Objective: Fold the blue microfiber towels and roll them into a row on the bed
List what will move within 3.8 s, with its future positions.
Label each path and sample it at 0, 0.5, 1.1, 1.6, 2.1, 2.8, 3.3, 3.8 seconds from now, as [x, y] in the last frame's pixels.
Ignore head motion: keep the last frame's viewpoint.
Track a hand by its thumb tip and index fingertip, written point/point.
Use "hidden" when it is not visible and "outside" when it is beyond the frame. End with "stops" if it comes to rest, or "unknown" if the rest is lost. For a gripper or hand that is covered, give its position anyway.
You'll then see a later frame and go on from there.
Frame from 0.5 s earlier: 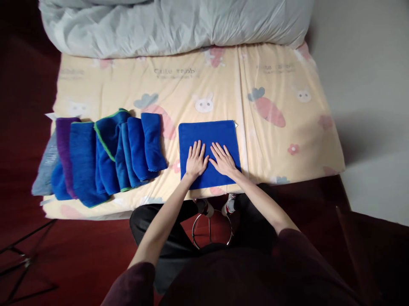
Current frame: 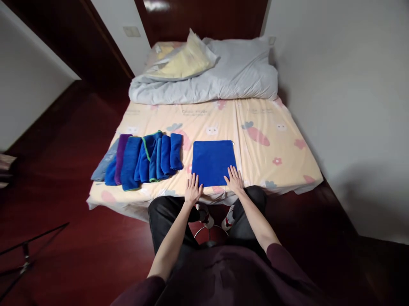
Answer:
left hand: [203, 185]/[200, 174] [193, 200]/[193, 193] [188, 190]/[191, 185] [189, 191]/[192, 184] [189, 191]/[193, 184] [191, 188]/[192, 184] [193, 188]/[200, 185] [193, 186]/[197, 185]
right hand: [225, 177]/[227, 168] [243, 182]/[240, 179] [241, 186]/[239, 183] [238, 185]/[237, 178] [238, 186]/[237, 177] [237, 184]/[235, 180] stops

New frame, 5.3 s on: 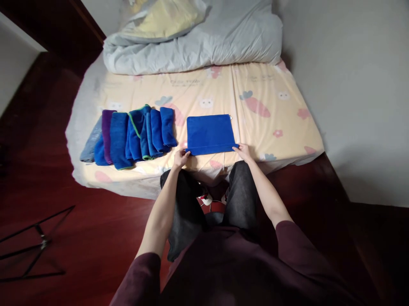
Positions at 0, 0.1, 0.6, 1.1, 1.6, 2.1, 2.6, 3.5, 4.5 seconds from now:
blue microfiber towel: [210, 135] [210, 135] [211, 135] [211, 142] stops
left hand: [192, 152]/[190, 151] [192, 151]/[190, 152] [189, 149]/[188, 150] [187, 155]/[187, 154] [189, 160]/[188, 158] [189, 160]/[189, 160] [189, 161]/[189, 160] [190, 163]/[193, 157] [188, 167]/[197, 159]
right hand: [231, 147]/[235, 148] [231, 147]/[236, 149] [230, 145]/[238, 149] [231, 150]/[236, 152] [236, 156]/[237, 156] stops

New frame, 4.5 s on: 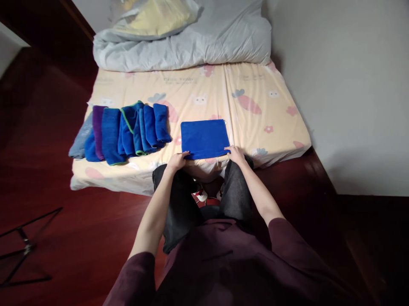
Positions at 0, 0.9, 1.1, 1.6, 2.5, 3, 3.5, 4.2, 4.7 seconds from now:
left hand: [183, 162]/[191, 154] [183, 151]/[183, 150] [184, 152]/[182, 151] [184, 158]/[183, 154] [183, 156]/[183, 154] [183, 156]/[182, 154] [182, 153]/[181, 153] [182, 156]/[182, 154] [182, 155]/[181, 151]

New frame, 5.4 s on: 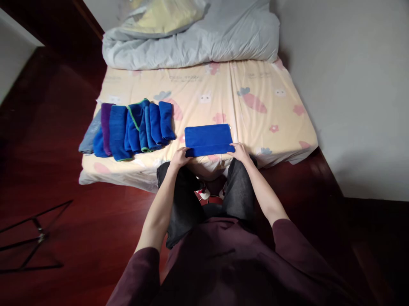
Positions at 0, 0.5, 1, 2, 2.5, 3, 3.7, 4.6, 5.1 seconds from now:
left hand: [191, 157]/[191, 149] [187, 156]/[193, 148] [186, 151]/[188, 146] [186, 158]/[193, 150] [186, 150]/[186, 146] [184, 151]/[184, 148] [185, 152]/[184, 150] [189, 153]/[193, 150] [187, 156]/[193, 147]

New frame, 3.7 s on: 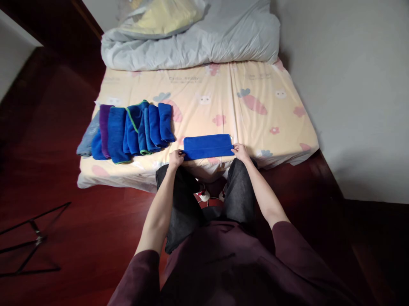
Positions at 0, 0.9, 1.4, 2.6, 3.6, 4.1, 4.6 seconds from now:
left hand: [184, 155]/[184, 152] [189, 156]/[192, 152] [186, 159]/[192, 149] [184, 152]/[184, 148] [187, 152]/[186, 150] [202, 168]/[203, 164] unknown
right hand: [231, 150]/[231, 146] [230, 151]/[227, 150] [231, 153]/[225, 147] [230, 147]/[230, 145] [230, 149]/[230, 146] [225, 154]/[220, 149] [224, 154]/[219, 150]

